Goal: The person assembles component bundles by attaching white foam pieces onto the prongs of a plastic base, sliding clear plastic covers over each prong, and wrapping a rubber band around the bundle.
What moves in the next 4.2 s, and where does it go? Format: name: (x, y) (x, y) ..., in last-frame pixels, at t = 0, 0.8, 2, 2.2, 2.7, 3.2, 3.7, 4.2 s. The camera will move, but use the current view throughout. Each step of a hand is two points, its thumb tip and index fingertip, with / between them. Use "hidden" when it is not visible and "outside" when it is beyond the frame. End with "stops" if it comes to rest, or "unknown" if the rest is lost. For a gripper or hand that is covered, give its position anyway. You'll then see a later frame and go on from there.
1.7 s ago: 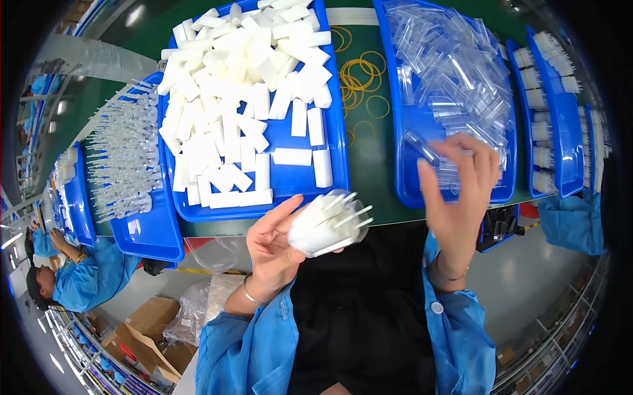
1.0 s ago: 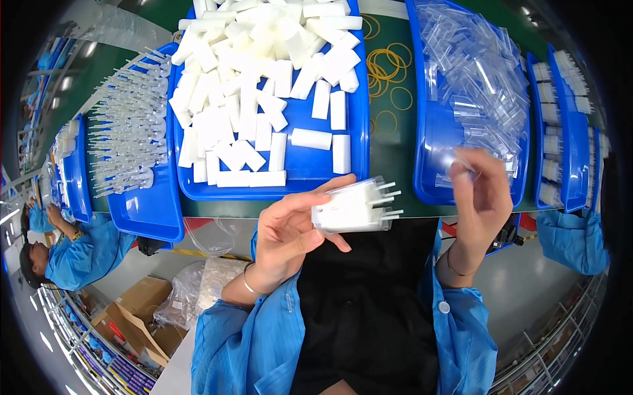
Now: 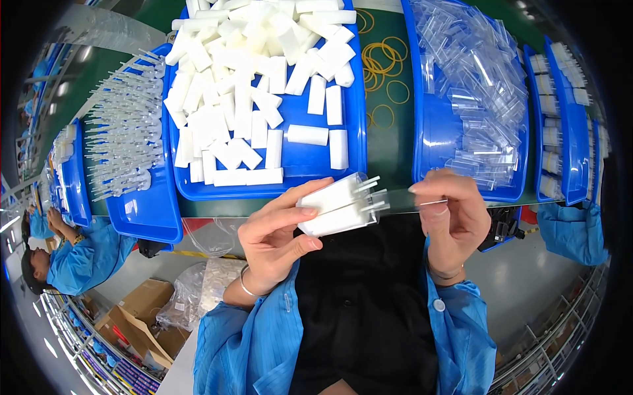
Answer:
bundle of white foam pieces on pronged base: (338, 206) (331, 203) (322, 215) (324, 211) (343, 209) (354, 214) (368, 211) (361, 207)
clear plastic cover: (413, 201) (383, 214) (365, 225) (364, 219) (384, 208) (365, 221) hidden hidden
left hand: (323, 251)/(316, 211) (313, 231)/(322, 210) (334, 238)/(325, 227) (327, 234)/(322, 222) (324, 242)/(316, 180) (327, 270)/(323, 186) (336, 270)/(337, 185) (343, 255)/(330, 174)
right hand: (422, 205)/(421, 187) (392, 223)/(398, 205) (379, 229)/(379, 216) (379, 221)/(381, 209) (394, 204)/(379, 183) (408, 205)/(357, 143) (409, 196)/(373, 132) (409, 222)/(377, 143)

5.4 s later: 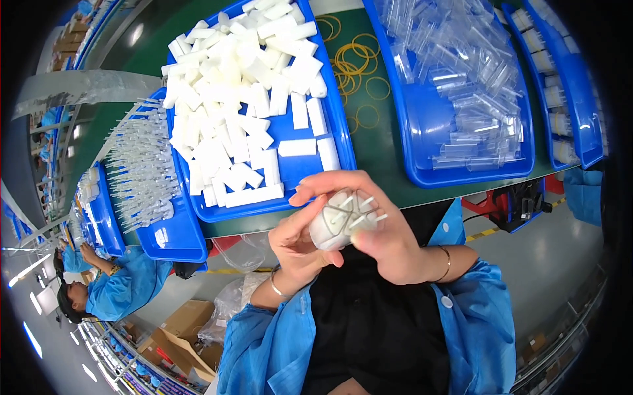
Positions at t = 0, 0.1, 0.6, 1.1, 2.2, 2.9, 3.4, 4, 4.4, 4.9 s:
bundle of white foam pieces on pronged base: (342, 219) (342, 219) (297, 232) (304, 238) (302, 226) (331, 222) (332, 220) (246, 204) (289, 222) (324, 230)
yellow rubber band: hidden hidden hidden hidden (365, 94) (381, 156) (296, 227) (301, 252) (332, 226) (292, 224)
left hand: (343, 264)/(319, 196) (338, 266)/(319, 193) (324, 271)/(316, 230) (327, 283)/(317, 236) (336, 245)/(327, 230) (363, 252)/(349, 216) (360, 239)/(347, 201) (304, 199)/(276, 188) (326, 208)/(306, 196) (357, 229)/(332, 199)
right hand: (347, 237)/(315, 182) (337, 242)/(314, 192) (383, 118)/(377, 102) (372, 107)/(367, 98) (389, 86)/(390, 85) (377, 174)/(386, 129) (330, 244)/(306, 209) (331, 335)/(311, 320) (303, 259)/(287, 144) (324, 249)/(283, 200)

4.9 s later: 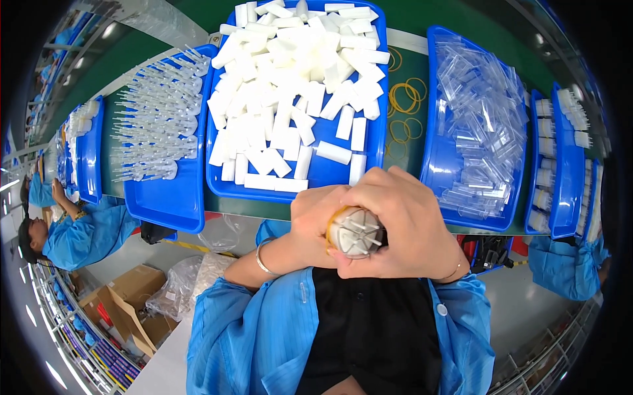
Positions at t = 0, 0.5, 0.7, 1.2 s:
bundle of white foam pieces on pronged base: (355, 232) (357, 249) (353, 254) (344, 235)
yellow rubber band: (333, 221) (333, 236) (328, 242) (330, 218)
left hand: (377, 238)/(365, 209) (379, 243)/(365, 210) (375, 232)/(358, 199) (365, 241)/(351, 204)
right hand: (346, 249)/(343, 200) (315, 271)/(315, 217) (318, 266)/(311, 225) (338, 253)/(358, 197)

